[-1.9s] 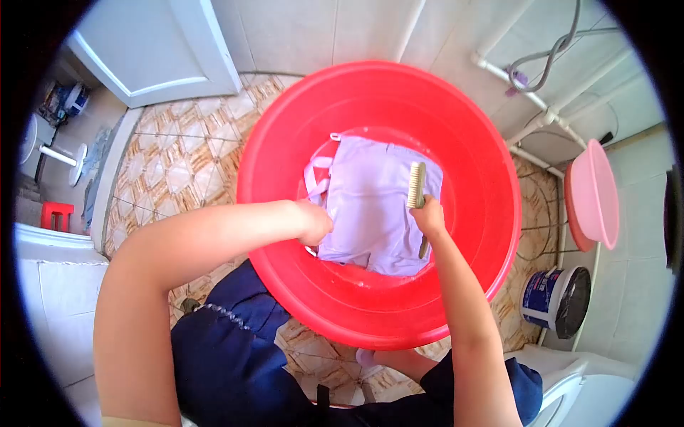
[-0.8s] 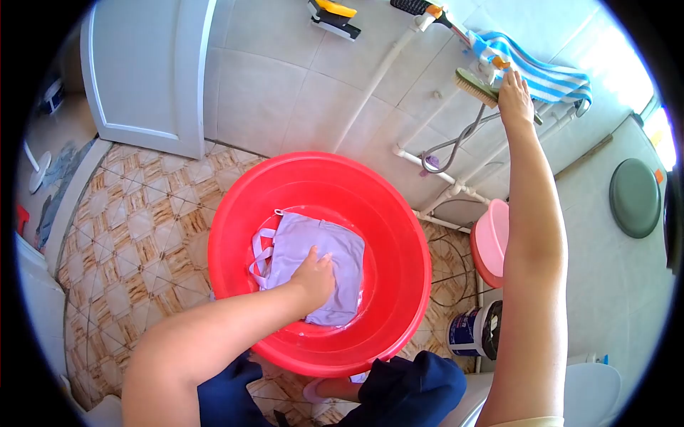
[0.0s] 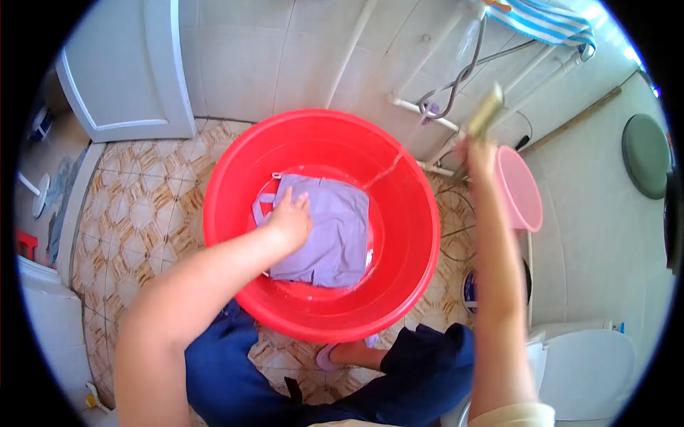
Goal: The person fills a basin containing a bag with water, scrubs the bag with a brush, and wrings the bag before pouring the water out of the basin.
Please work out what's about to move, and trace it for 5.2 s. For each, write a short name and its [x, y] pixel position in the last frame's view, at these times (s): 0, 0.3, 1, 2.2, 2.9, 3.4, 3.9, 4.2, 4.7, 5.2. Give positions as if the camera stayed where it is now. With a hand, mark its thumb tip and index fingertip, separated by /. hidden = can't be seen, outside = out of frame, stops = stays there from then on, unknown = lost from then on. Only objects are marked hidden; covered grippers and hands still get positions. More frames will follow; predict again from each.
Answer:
large red plastic basin: [321, 225] [323, 231] [349, 238] [366, 244] [369, 244] [364, 241] [358, 239] [358, 236] [359, 232] [363, 237]
lavender fabric bag: [320, 232] [321, 240] [357, 257] stops
green scrub brush: [478, 130] [410, 299] [411, 325] [447, 335] [448, 334] [446, 332] [447, 330] [446, 328] [444, 328] [434, 337]
left hand: [301, 230]/[304, 219] [290, 228]/[294, 214] [282, 208]/[278, 174] [280, 206]/[278, 208] [287, 201]/[282, 205] [288, 199]/[284, 201] [289, 195]/[285, 196] [287, 195]/[285, 197] [290, 189]/[289, 196] [282, 199]/[277, 195]
right hand: [467, 133]/[466, 143] [408, 284]/[407, 286] [418, 314]/[413, 309] [456, 325]/[451, 321] [453, 326]/[449, 318] [451, 323]/[444, 313] [450, 321]/[445, 310] [449, 320]/[443, 309] [448, 318]/[443, 309] [437, 326]/[433, 321]

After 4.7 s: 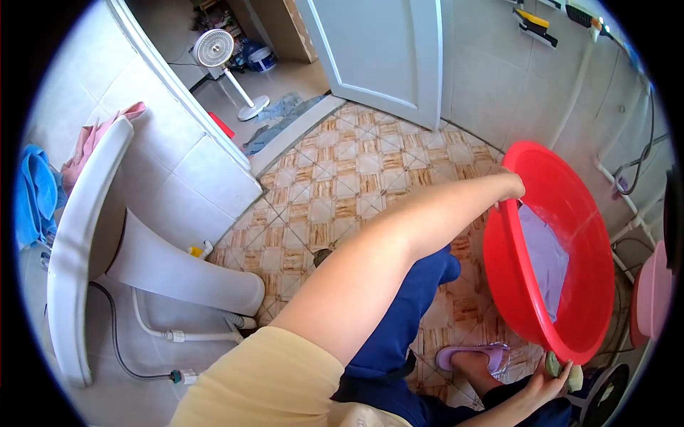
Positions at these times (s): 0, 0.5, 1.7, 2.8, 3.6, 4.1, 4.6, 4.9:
green scrub brush: [563, 370] [558, 367] [557, 364] [547, 359] stops
left hand: [515, 195]/[511, 201] [512, 194]/[507, 192] [507, 189]/[504, 187] [501, 197]/[493, 192] [503, 198]/[496, 197] [496, 200]/[492, 202] stops
right hand: [573, 360]/[572, 354] [566, 357]/[565, 352] [565, 356]/[563, 354] [554, 351]/[555, 346] [555, 350]/[555, 345] [551, 347]/[551, 343] stops

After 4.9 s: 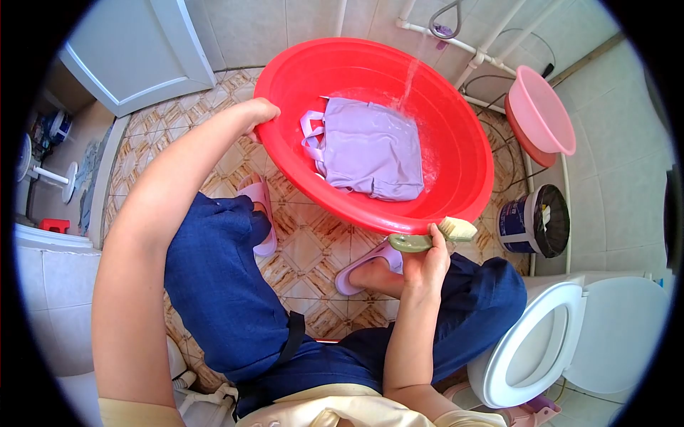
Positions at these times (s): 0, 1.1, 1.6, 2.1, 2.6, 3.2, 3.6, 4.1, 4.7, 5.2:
left hand: [277, 119]/[279, 120] [278, 130]/[253, 110] [278, 134]/[256, 113] [276, 128]/[256, 96] [277, 125]/[254, 93] [275, 126]/[244, 98] [276, 126]/[257, 109] [275, 134]/[259, 108] stops

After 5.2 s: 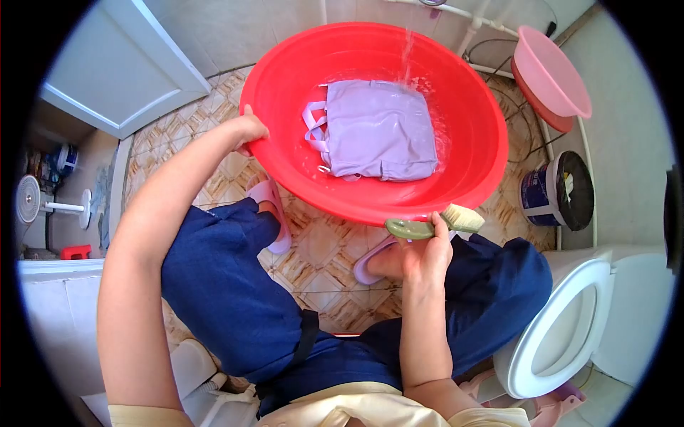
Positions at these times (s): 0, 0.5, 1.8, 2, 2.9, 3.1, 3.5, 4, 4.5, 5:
large red plastic basin: [373, 125] [382, 129] [382, 131] [382, 132] [378, 127] [375, 128] [378, 129] [378, 130] [372, 124] [359, 115]
lavender fabric bag: [378, 129] [391, 124] [421, 121] [421, 109] [375, 143] [377, 145] [363, 140] [386, 152] [372, 154] [319, 138]
green scrub brush: [435, 224] [426, 233] [419, 238] [417, 239] [421, 233] [421, 232] [424, 233] [418, 232] [378, 228] [434, 49]
left hand: [269, 133]/[248, 111] [354, 184]/[371, 143] [403, 115]/[413, 112] [386, 72]/[401, 70] [385, 192]/[385, 163] [381, 199]/[387, 167] [367, 172]/[342, 145] [363, 197]/[359, 183] [323, 143]/[320, 120] [353, 90]/[345, 67]
right hand: [435, 213]/[432, 208] [431, 221]/[425, 218] [422, 226]/[418, 223] [420, 228]/[416, 226] [422, 222]/[420, 225] [422, 221]/[422, 224] [424, 222]/[424, 223] [417, 222]/[417, 222] [373, 219]/[376, 215] [436, 38]/[423, 47]

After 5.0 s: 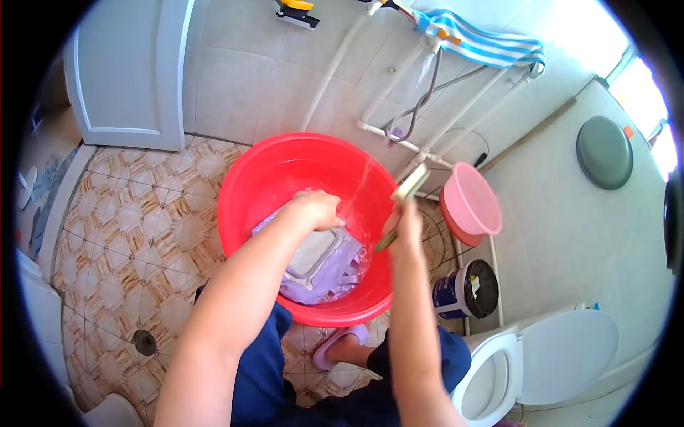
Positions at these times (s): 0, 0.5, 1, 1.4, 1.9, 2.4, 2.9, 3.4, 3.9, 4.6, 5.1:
lavender fabric bag: [312, 254] [310, 229] [317, 217] [320, 216] [327, 223] [311, 240] [305, 258] [312, 257] [314, 253] [312, 239] [313, 238]
green scrub brush: [401, 205] [456, 70] [408, 65] [446, 58] [355, 214] [359, 236] [327, 220] [301, 237] [298, 239] [298, 235] [295, 233]
left hand: [343, 226]/[336, 202] [336, 229]/[333, 203] [329, 219]/[325, 193] [340, 222]/[338, 194] [319, 233]/[316, 209] [285, 249]/[302, 232] [285, 275]/[275, 242] [290, 281]/[284, 253] [289, 278]/[285, 251] [290, 285]/[283, 261] unknown
right hand: [404, 198]/[394, 202] [454, 61]/[459, 74] [401, 64]/[405, 71] [442, 54]/[450, 61] [353, 210]/[353, 217] [356, 236]/[360, 227] [322, 220]/[326, 203] [294, 232]/[285, 218] [289, 235]/[279, 222] [286, 230]/[281, 213] [282, 228]/[273, 215]

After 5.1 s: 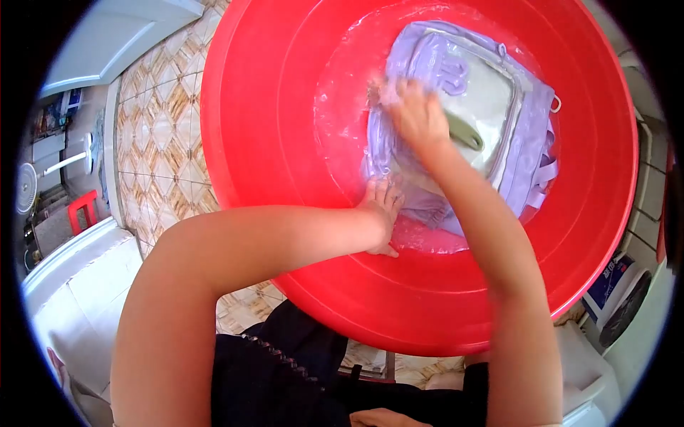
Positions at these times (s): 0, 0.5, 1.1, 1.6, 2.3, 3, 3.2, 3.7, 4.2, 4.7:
lavender fabric bag: [463, 129] [465, 128] [468, 133] [433, 151] [461, 164] [453, 160] [450, 163] [446, 167] [454, 165] [457, 159]
green scrub brush: [425, 116] [415, 131] [515, 121] [444, 173] [483, 105] [554, 107] [541, 107] [519, 94] [458, 104] [464, 84]
right hand: [399, 102]/[375, 76] [377, 125]/[362, 98] [502, 98]/[510, 76] [408, 168]/[392, 139] [456, 95]/[465, 69] [552, 90]/[570, 100] [531, 95]/[549, 86] [521, 98]/[529, 74] [446, 100]/[433, 69] [444, 68]/[451, 49]

